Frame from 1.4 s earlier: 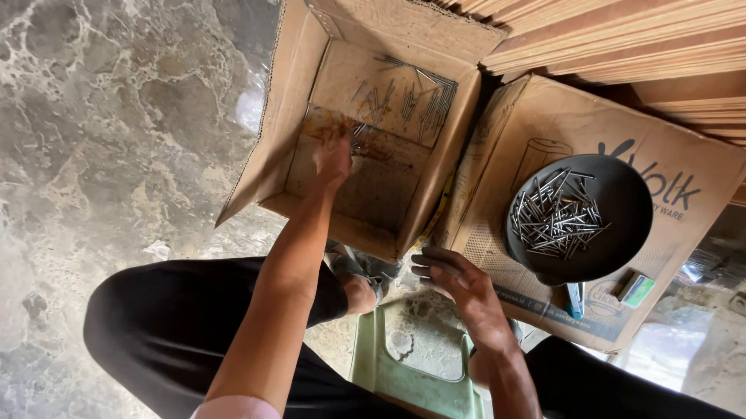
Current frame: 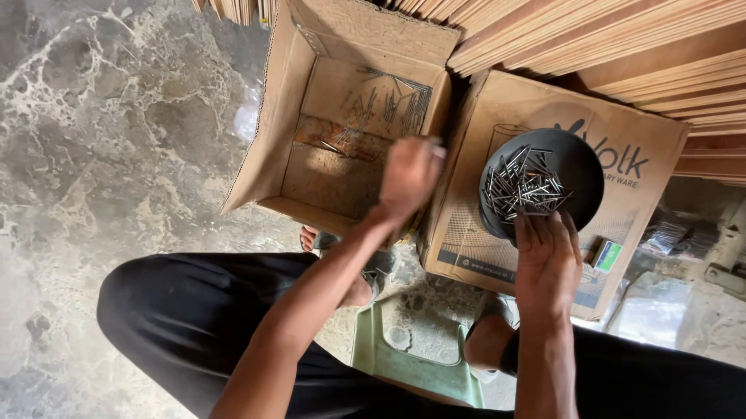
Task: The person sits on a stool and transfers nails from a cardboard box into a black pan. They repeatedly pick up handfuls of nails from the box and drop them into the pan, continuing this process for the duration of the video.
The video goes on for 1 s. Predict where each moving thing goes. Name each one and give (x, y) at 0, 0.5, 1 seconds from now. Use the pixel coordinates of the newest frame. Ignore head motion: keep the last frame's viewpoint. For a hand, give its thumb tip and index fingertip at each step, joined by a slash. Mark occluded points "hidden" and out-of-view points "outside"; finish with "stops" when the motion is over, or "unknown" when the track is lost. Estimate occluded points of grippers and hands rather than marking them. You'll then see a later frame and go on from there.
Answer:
left hand: (442, 161)/(437, 155) (326, 155)/(323, 143) (324, 153)/(333, 145)
right hand: (554, 221)/(557, 207) (429, 221)/(430, 208) (414, 212)/(416, 203)

